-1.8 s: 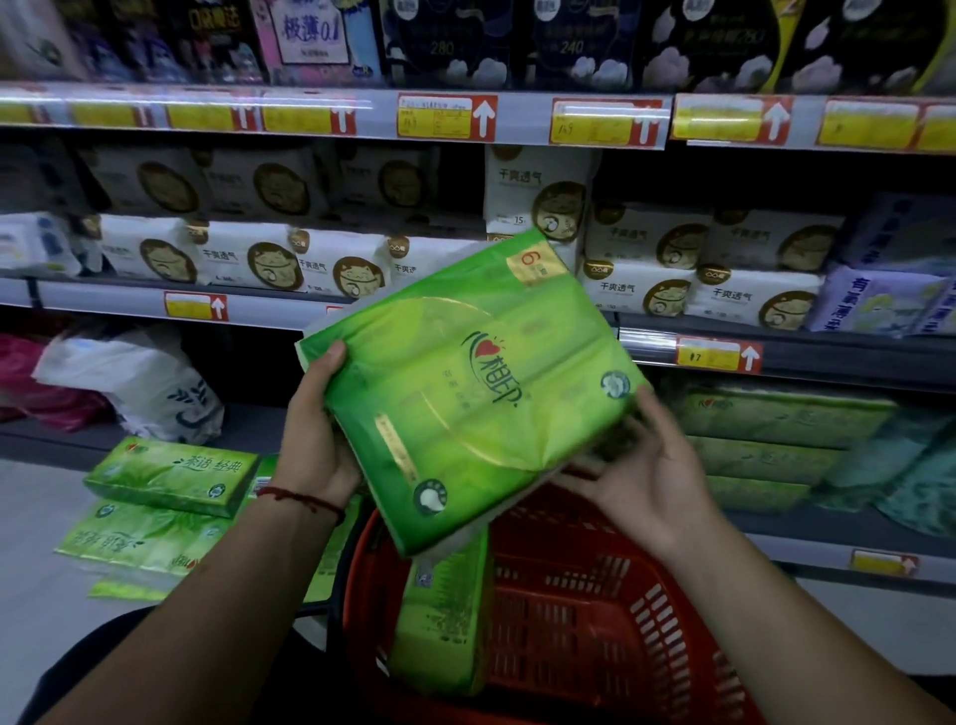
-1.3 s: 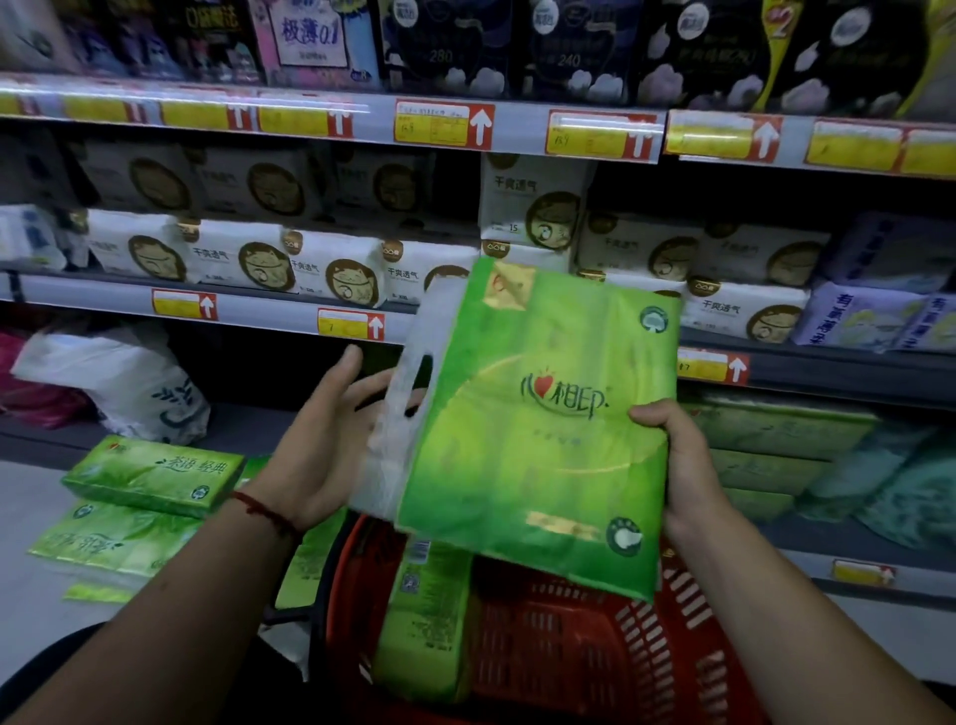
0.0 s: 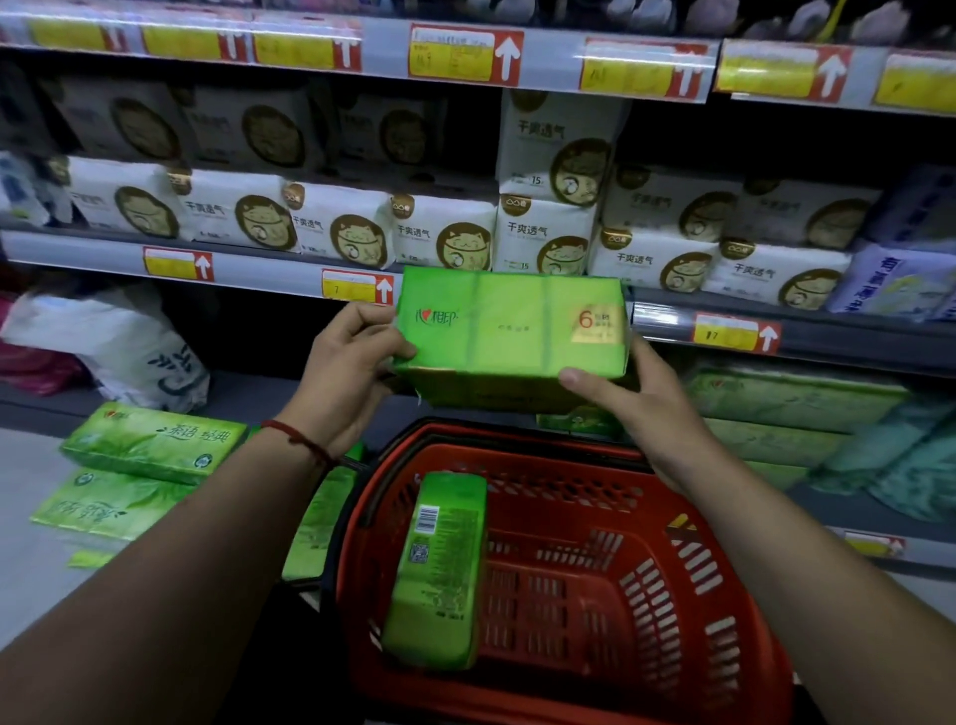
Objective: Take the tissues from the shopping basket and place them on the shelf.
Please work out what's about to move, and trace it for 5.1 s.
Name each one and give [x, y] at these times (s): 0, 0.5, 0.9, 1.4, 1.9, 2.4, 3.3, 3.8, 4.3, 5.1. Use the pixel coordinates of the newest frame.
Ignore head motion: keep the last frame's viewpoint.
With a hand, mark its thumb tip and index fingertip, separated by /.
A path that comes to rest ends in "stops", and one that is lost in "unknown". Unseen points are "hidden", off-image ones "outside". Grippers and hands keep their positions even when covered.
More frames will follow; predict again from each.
green tissue multipack: [511, 336] [483, 361] [475, 368] [486, 359] [490, 358] [526, 368] [526, 368] hidden hidden hidden
green tissue multipack: [438, 568] [438, 568] [438, 568] [438, 568] [438, 568] [437, 571] [474, 512] [516, 433] [525, 431] [490, 393]
left hand: [412, 353]/[402, 329] [417, 370]/[407, 352] [431, 352]/[433, 362] [451, 370]/[458, 370] [462, 376]/[453, 374] [487, 534]/[439, 485] [506, 507]/[461, 398] [455, 426]/[461, 386] [444, 347]/[483, 364] [375, 332]/[416, 328]
right hand: [563, 380]/[583, 329] [523, 394]/[534, 360] [531, 360]/[532, 368] [526, 365]/[531, 378] [520, 389]/[529, 387] [539, 476]/[535, 448] [582, 505]/[618, 495] [623, 434]/[594, 443] [638, 413]/[604, 423] [664, 382]/[603, 398]

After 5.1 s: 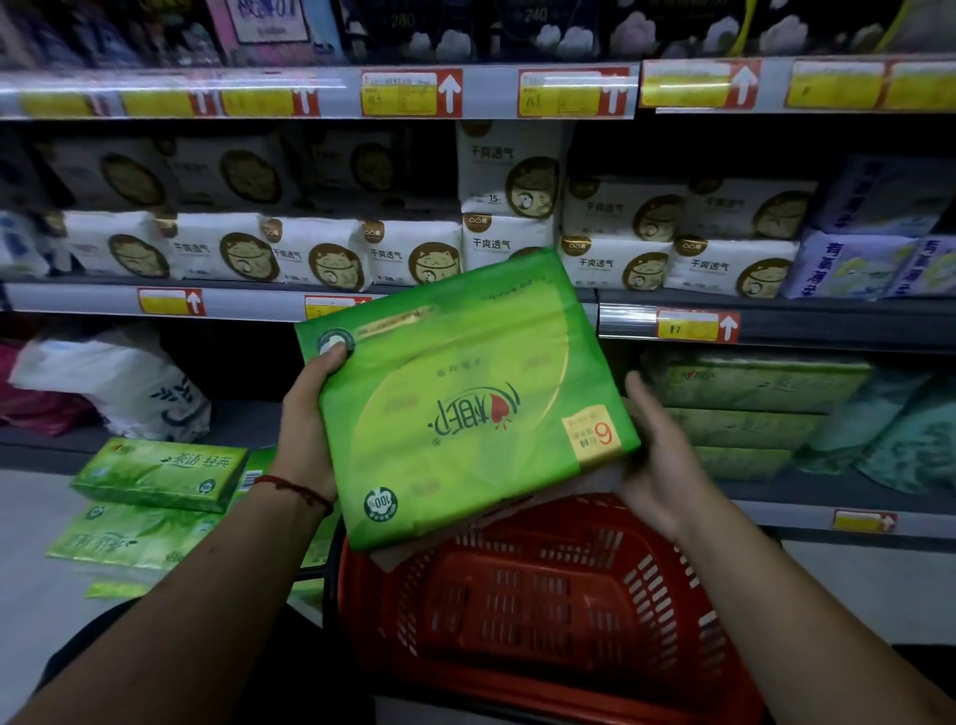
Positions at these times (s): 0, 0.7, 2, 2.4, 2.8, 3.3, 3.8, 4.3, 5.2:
green tissue multipack: [466, 401] [507, 407] [511, 397] [504, 409] [497, 421] [445, 336] [524, 402] [499, 358] [530, 352]
left hand: [347, 353]/[387, 346] [316, 337]/[402, 359] [440, 457]/[436, 385] unknown
right hand: [619, 378]/[569, 398] [644, 370]/[622, 366] [577, 478]/[586, 381] unknown

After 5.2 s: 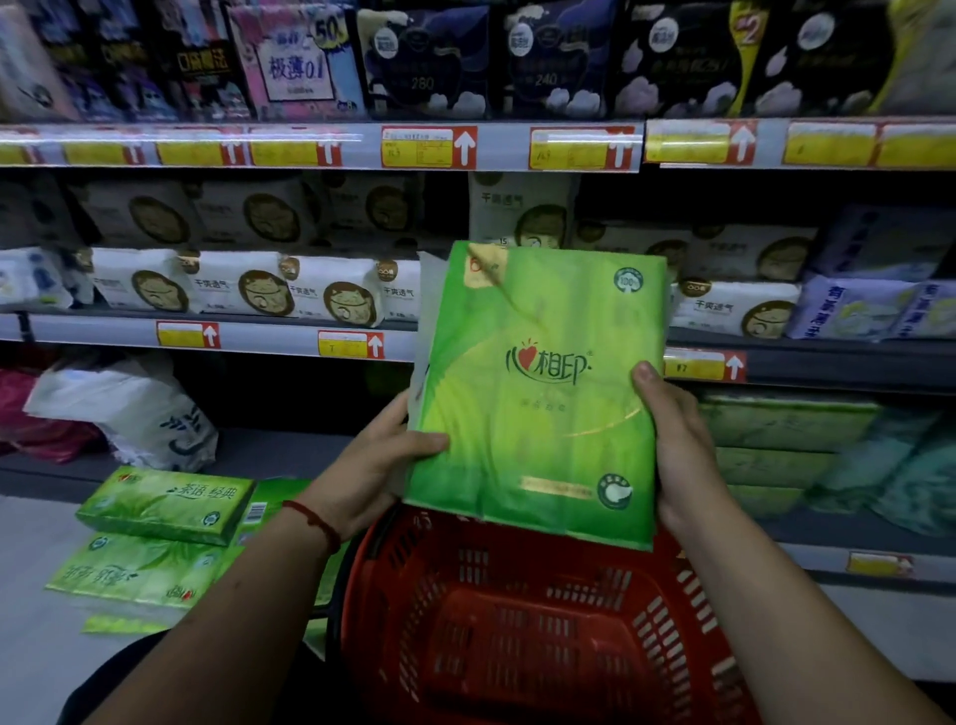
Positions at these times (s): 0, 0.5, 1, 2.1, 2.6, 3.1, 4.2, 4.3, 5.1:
green tissue multipack: [538, 389] [499, 410] [352, 380] [344, 407] [370, 404] [380, 392] stops
red shopping basket: [538, 628] [538, 628] [538, 628] [538, 628] [538, 628] [538, 628] [620, 592] [654, 576] [945, 668]
left hand: [447, 439]/[451, 390] [434, 434]/[430, 417] [223, 367]/[264, 361] [293, 378]/[298, 377] [310, 393]/[326, 396] [345, 409]/[351, 408] [381, 577]/[407, 537] [429, 565]/[455, 532] [711, 587]/[699, 542]
right hand: [636, 373]/[635, 379] [553, 413]/[572, 382] [399, 403]/[422, 371] [373, 408]/[394, 409] [392, 396]/[398, 404] [416, 412]/[428, 418] [396, 576]/[420, 523] [434, 574]/[451, 516] [710, 590]/[719, 552]

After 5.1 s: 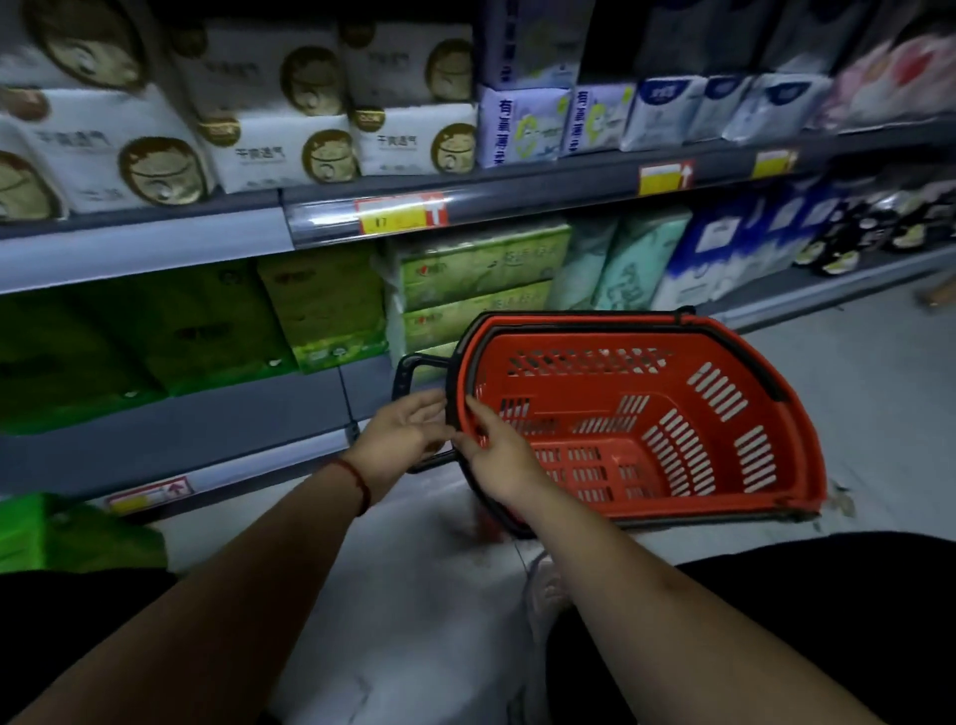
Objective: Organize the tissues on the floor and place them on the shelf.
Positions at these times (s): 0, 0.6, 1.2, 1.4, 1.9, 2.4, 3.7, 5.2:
red shopping basket: [620, 419] [654, 421] stops
green tissue multipack: [75, 538] [75, 538] [75, 538] [75, 538] [13, 580] [25, 573] outside outside
left hand: [453, 432]/[444, 395] [332, 429]/[322, 388] outside outside [60, 625]/outside [90, 616]/outside unknown
right hand: [458, 434]/[465, 397] [371, 422]/[387, 373] outside outside [66, 569]/outside [78, 601]/outside outside outside

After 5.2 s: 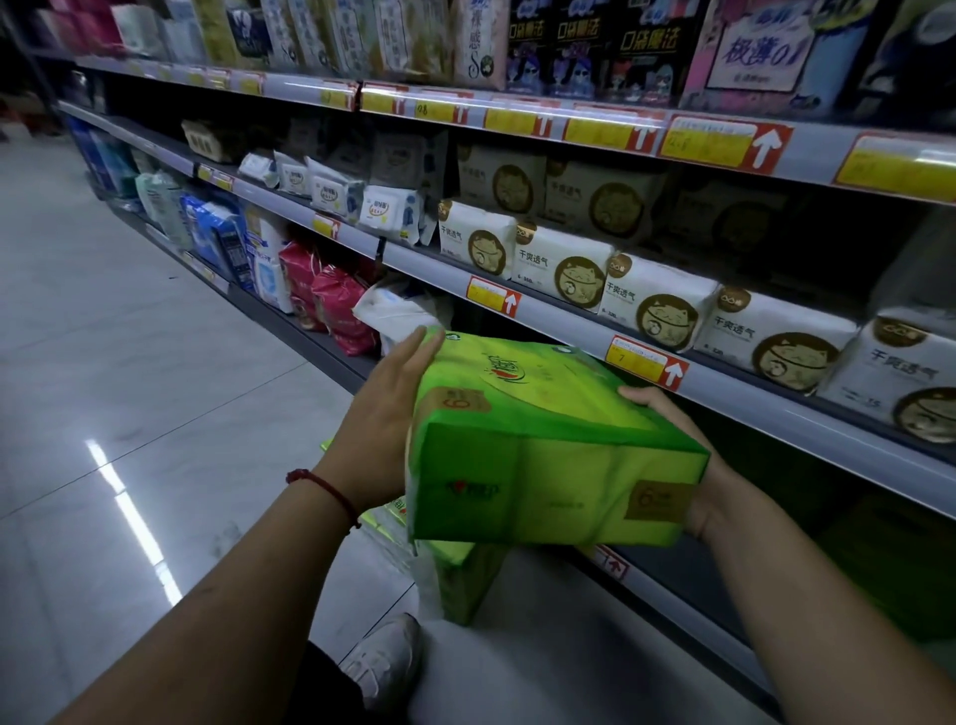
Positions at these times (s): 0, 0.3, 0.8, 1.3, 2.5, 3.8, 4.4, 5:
green tissue multipack: [545, 445] [570, 452] [484, 371] [514, 447] [729, 515] [757, 517] stops
green tissue multipack: [460, 571] [460, 571] [460, 571] [460, 571] [460, 571] [460, 571] [527, 507] [525, 491]
left hand: [463, 424]/[439, 336] [485, 441]/[466, 363] [440, 415]/[428, 376] [454, 403]/[462, 406] [675, 449]/[667, 464] [644, 484]/[622, 449] [494, 534]/[461, 486] [495, 524]/[468, 463]
right hand: [621, 388]/[601, 417] [643, 388]/[626, 426] [574, 436]/[594, 376] [564, 432]/[573, 412] [799, 494]/[789, 529] [749, 518]/[768, 527] [524, 510]/[549, 465] [552, 520]/[574, 481]

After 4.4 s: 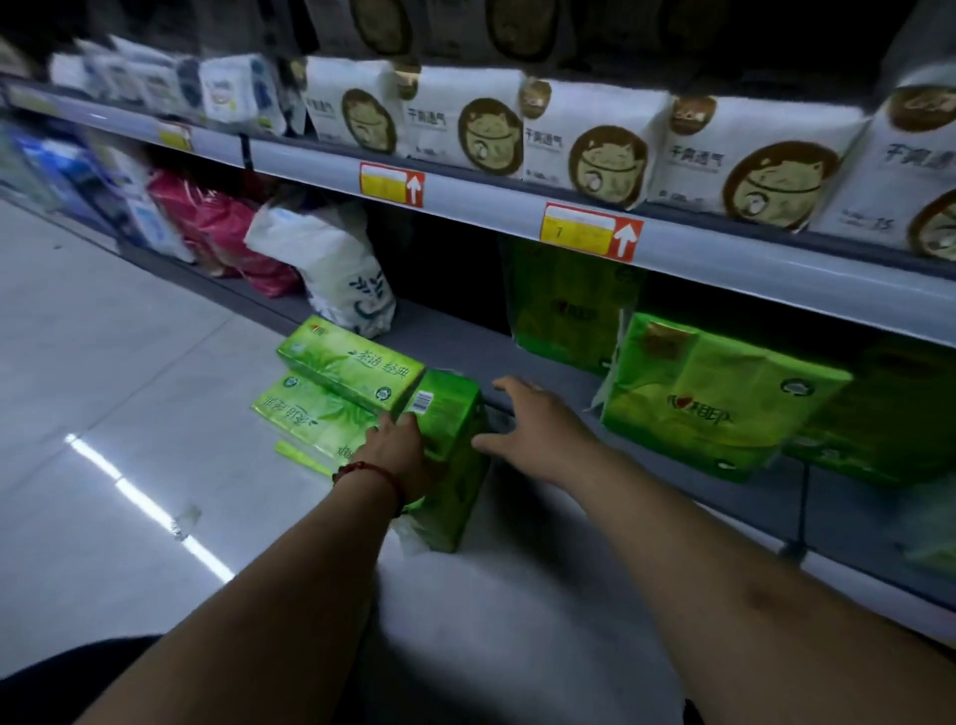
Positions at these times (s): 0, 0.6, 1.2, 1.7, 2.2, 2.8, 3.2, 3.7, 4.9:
green tissue multipack: [441, 456] [457, 426] [363, 433] hidden [190, 367] hidden hidden hidden hidden
left hand: [451, 469]/[407, 422] [456, 454]/[415, 393] [335, 371]/[266, 310] [263, 343]/[301, 329] [212, 298]/[269, 279] [159, 251]/[285, 277] [340, 320]/[378, 328] [365, 395]/[333, 294] [238, 368]/[324, 294]
right hand: [472, 441]/[497, 381] [513, 440]/[534, 391] [485, 399]/[531, 398] [522, 337]/[525, 331] [657, 250]/[585, 285] [564, 263]/[569, 223] [516, 298]/[516, 265] [495, 369]/[522, 242] [525, 363]/[509, 407]

